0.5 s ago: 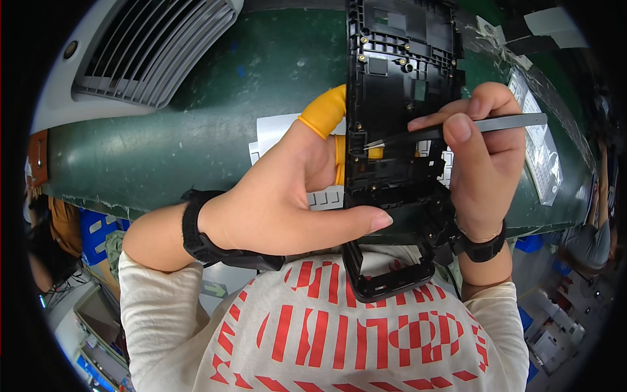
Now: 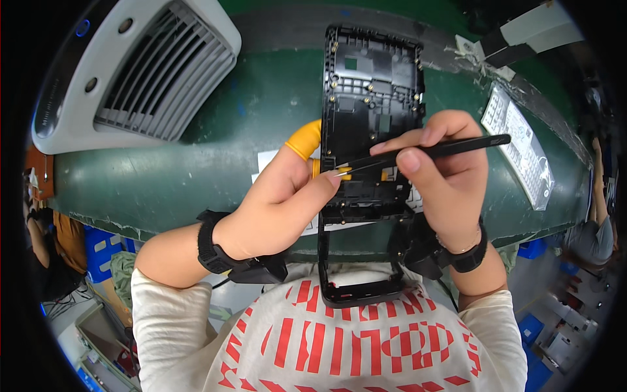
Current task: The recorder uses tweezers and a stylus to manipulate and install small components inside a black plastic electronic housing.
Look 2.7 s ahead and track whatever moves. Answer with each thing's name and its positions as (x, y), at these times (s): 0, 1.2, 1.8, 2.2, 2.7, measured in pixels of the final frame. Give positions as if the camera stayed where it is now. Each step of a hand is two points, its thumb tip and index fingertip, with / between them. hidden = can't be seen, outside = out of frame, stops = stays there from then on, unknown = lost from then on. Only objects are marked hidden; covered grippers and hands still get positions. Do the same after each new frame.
black plastic housing: (370, 157) outside hidden hidden hidden
black tweezers: (423, 154) (533, 152) (534, 159) (526, 150) (504, 134)
black plastic housing: hidden (540, 28) (540, 28) outside (447, 88)
left hand: (336, 178)/(347, 119) outside outside outside (323, 100)/(366, 49)
right hand: (400, 157)/(426, 137) (526, 150)/(531, 141) (521, 155)/(529, 148) (516, 148)/(522, 142) (495, 132)/(501, 120)

